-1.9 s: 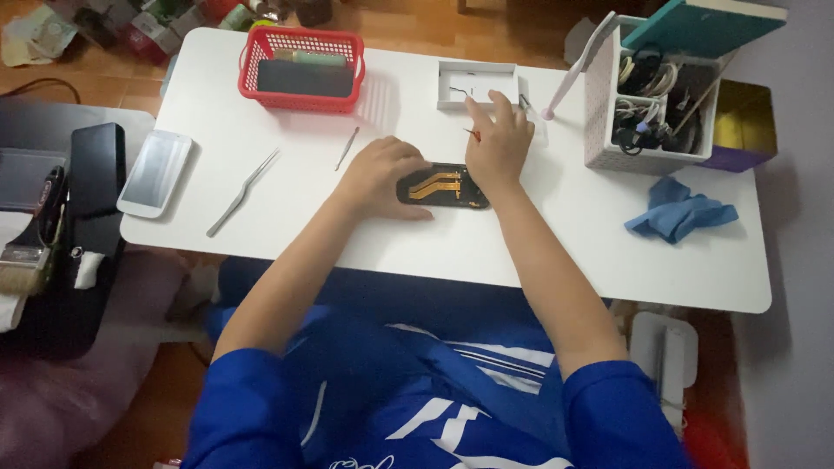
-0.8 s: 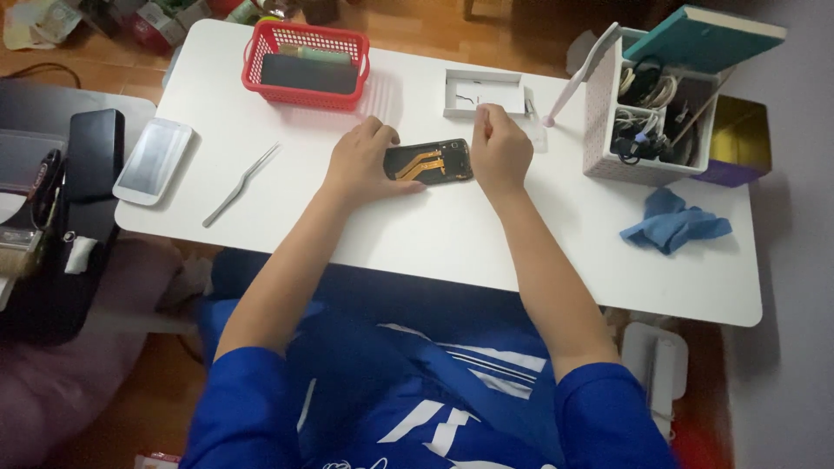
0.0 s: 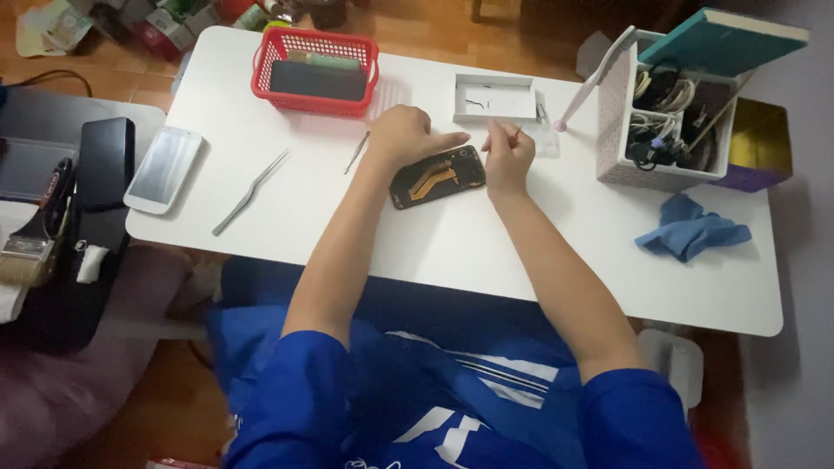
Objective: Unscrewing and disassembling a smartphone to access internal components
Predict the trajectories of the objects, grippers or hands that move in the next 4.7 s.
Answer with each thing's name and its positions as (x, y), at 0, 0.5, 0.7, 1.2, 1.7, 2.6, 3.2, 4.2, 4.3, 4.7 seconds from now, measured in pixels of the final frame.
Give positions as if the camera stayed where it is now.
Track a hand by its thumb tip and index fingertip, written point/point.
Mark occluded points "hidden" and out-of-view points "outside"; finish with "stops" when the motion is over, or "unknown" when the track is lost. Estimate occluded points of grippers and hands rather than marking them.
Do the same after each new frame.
red precision screwdriver: (513, 135) (509, 146) (510, 140) (499, 143) (504, 134) (487, 134) (485, 145) (493, 141) stops
left hand: (464, 138)/(426, 142) (450, 143)/(426, 142) (450, 143)/(425, 143) (443, 144)/(425, 142) stops
right hand: (491, 122)/(487, 147) (493, 126)/(477, 151) (492, 124)/(477, 146) (483, 128)/(470, 147) (485, 124)/(484, 133) (494, 142)/(481, 113) (475, 136)/(472, 123) (466, 136)/(466, 142) stops

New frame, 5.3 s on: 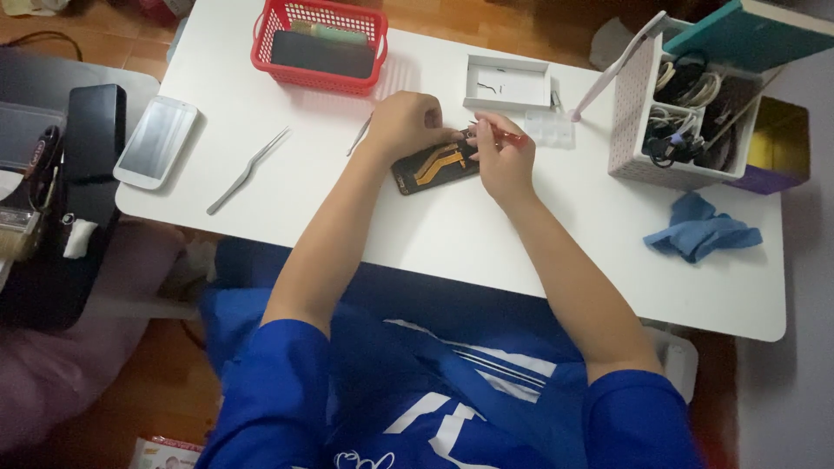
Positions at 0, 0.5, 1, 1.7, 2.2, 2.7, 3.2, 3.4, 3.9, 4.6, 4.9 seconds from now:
red precision screwdriver: (499, 137) (496, 137) (494, 135) (502, 131) (501, 126) (500, 126) (512, 112) (514, 110) (517, 105) (514, 109) (511, 109)
left hand: (453, 138)/(434, 129) (455, 136)/(436, 127) (454, 136)/(435, 127) (458, 134)/(431, 130) (460, 134)/(432, 130) (459, 133)/(430, 129) (458, 120)/(433, 120) (454, 117)/(436, 119) (450, 123)/(453, 119) (453, 127)/(453, 127) (452, 133)/(457, 132)
right hand: (482, 123)/(475, 119) (477, 124)/(470, 123) (473, 127)/(466, 129) (483, 123)/(476, 140) (479, 124)/(481, 149) (482, 122)/(487, 150) (501, 102)/(493, 102) (508, 101)/(504, 110) (512, 96)/(510, 101) (504, 102)/(501, 106) (503, 102)/(501, 109)

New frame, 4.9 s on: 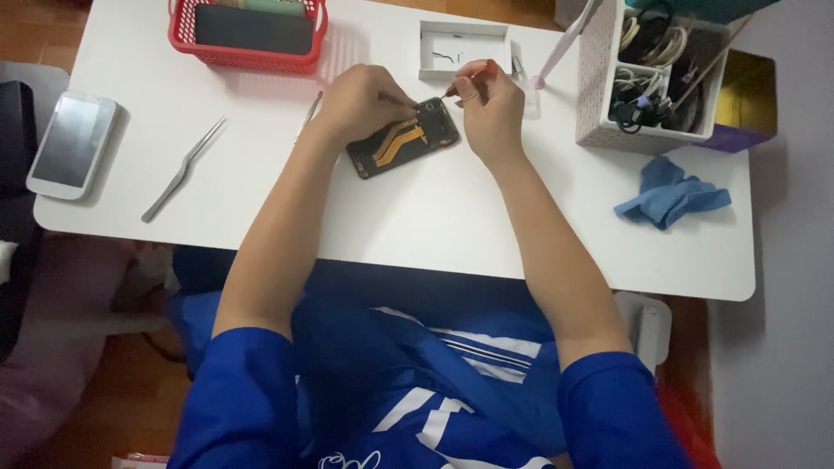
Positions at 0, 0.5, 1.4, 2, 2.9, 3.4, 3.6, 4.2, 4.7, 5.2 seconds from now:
left hand: (410, 111)/(415, 109) (422, 131)/(425, 127) (418, 130)/(423, 130) (419, 130)/(423, 128) (418, 129)/(424, 127) (413, 120)/(418, 125) (414, 118)/(421, 121) (417, 120)/(422, 120) (423, 123)/(424, 119) (423, 123)/(424, 122)
right hand: (459, 73)/(458, 82) (455, 89)/(464, 45) (460, 84)/(475, 52) (461, 84)/(476, 53) (466, 82)/(481, 52) (474, 78)/(493, 50) (470, 79)/(489, 53) (466, 81)/(481, 55) (457, 77)/(467, 56) (469, 77)/(473, 54)

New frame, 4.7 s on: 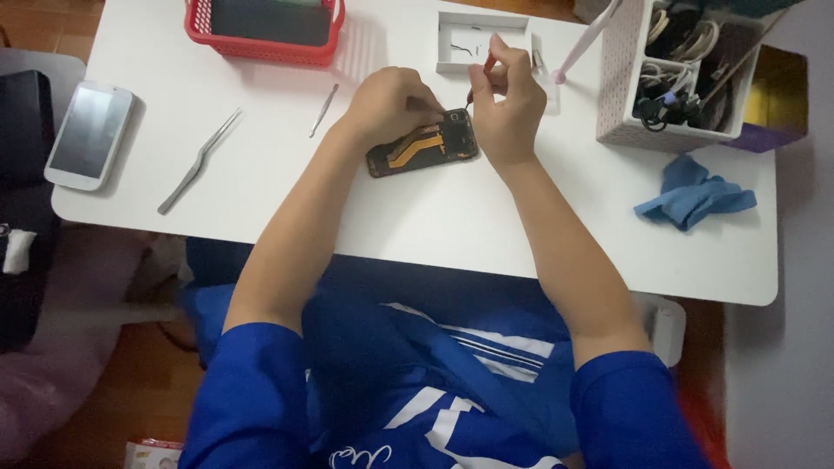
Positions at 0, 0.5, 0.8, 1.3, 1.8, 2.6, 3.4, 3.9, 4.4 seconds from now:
right hand: (477, 69)/(489, 48) (490, 70)/(496, 45) (484, 64)/(497, 42) (480, 65)/(491, 53) (475, 71)/(480, 57) (491, 64)/(496, 30) (474, 74)/(481, 46) (484, 72)/(492, 38) (478, 74)/(499, 36)

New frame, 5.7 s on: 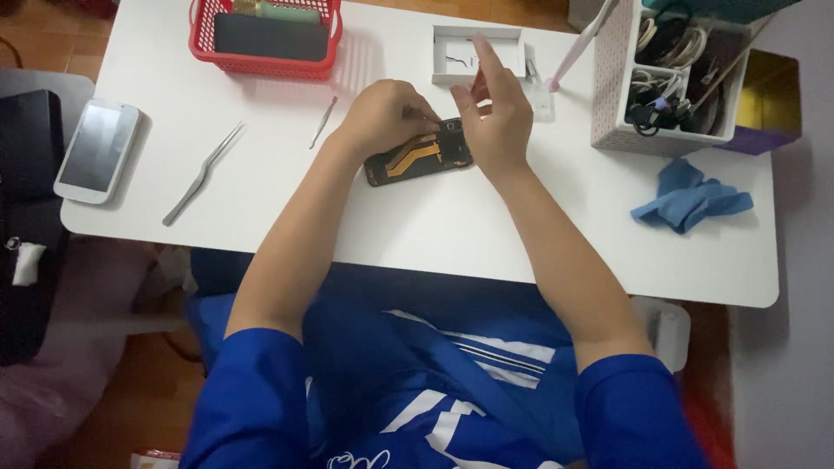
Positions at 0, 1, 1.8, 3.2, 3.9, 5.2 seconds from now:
left hand: (434, 126)/(437, 124) (434, 126)/(437, 125) (434, 126)/(438, 126) (436, 129)/(439, 126) (437, 129)/(437, 124) (443, 107)/(436, 116)
right hand: (457, 86)/(478, 42) (463, 92)/(467, 52) (479, 90)/(464, 79) (464, 100)/(467, 92) (460, 97)/(452, 85) (463, 113)/(458, 97)

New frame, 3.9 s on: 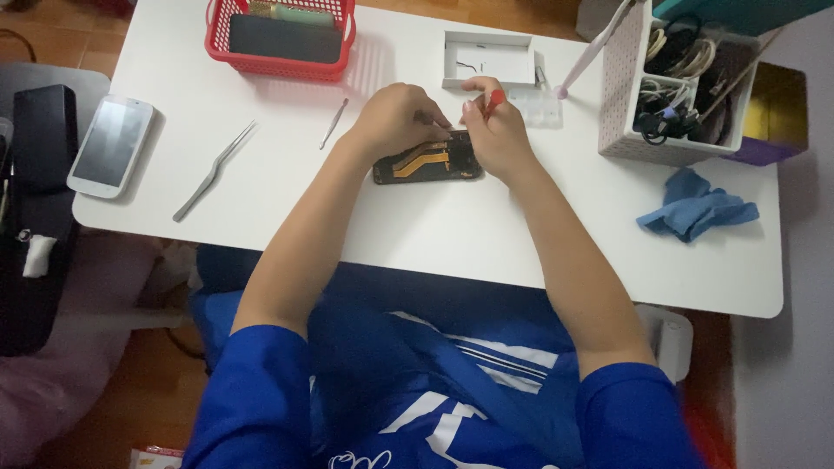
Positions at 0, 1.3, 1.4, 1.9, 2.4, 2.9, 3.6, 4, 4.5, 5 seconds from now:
red precision screwdriver: (487, 111) (486, 93) (485, 95) (460, 109) (458, 107) (461, 104) (462, 108) (463, 102) (463, 102) (487, 92)
left hand: (446, 134)/(446, 128) (454, 113)/(446, 121) (461, 96)/(473, 92) (458, 94)/(477, 65) (461, 89)/(468, 78) (460, 94)/(464, 84) (429, 86)/(428, 78) (431, 96)/(432, 98) (439, 115)/(439, 106) (459, 143)/(460, 132)
right hand: (471, 103)/(463, 91) (473, 118)/(468, 103) (474, 119)/(467, 106) (455, 132)/(454, 137) (454, 129)/(453, 127) (454, 119)/(455, 127) (454, 125)/(448, 117) (454, 125)/(448, 116) (450, 117)/(448, 110) (469, 101)/(471, 98)

